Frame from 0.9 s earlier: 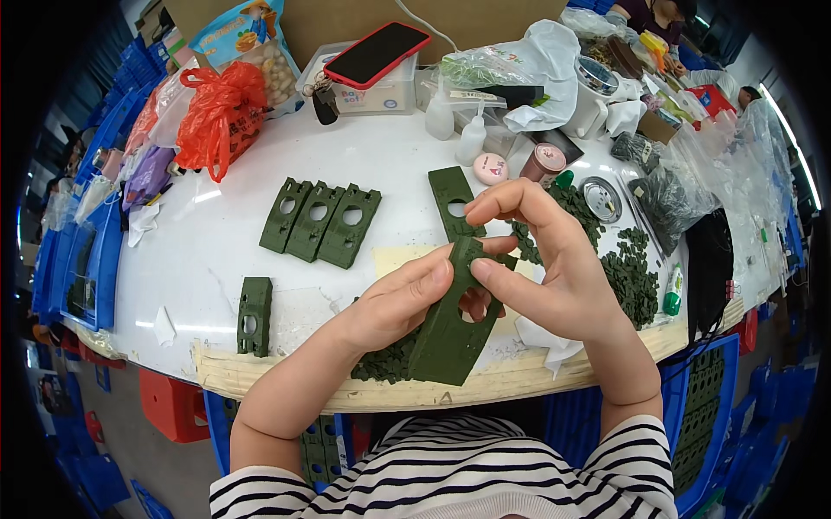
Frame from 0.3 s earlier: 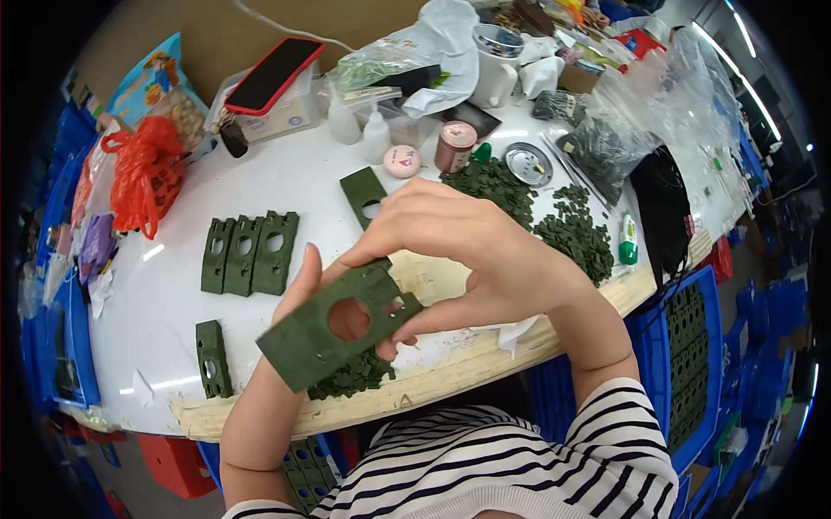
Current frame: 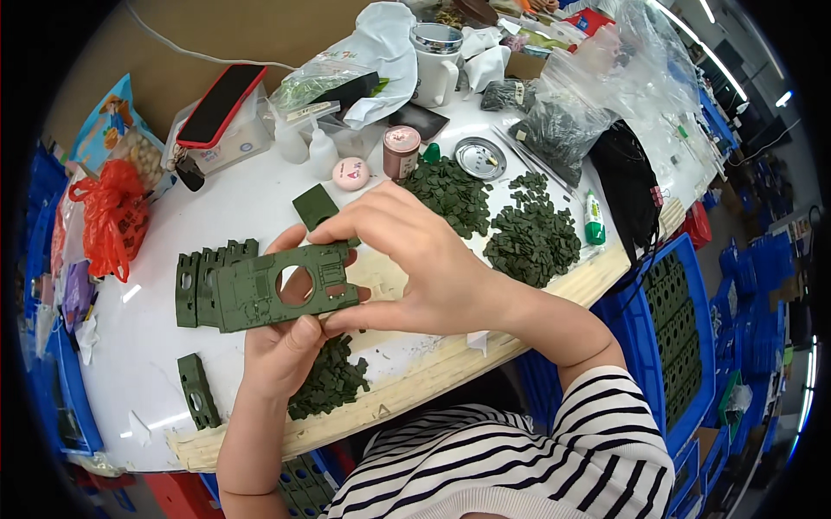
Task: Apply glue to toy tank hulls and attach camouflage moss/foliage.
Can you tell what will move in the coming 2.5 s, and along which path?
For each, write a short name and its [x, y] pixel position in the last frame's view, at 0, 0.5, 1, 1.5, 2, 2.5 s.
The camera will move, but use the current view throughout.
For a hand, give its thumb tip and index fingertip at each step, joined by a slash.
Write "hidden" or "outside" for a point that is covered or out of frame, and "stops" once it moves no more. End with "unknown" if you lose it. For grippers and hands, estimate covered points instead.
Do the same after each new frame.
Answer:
green toy tank hull: [286, 285] [303, 286] [300, 284] [299, 279] [273, 261] [283, 264]
left hand: [313, 322]/[305, 231] [337, 313]/[321, 233] [339, 313]/[325, 231] [334, 304]/[323, 228] [295, 284]/[283, 217] [310, 285]/[294, 221]
right hand: [344, 319]/[322, 229] [525, 223]/[528, 217] [531, 213]/[535, 210] [519, 208]/[519, 200] [365, 233]/[342, 214] [369, 249]/[358, 237]

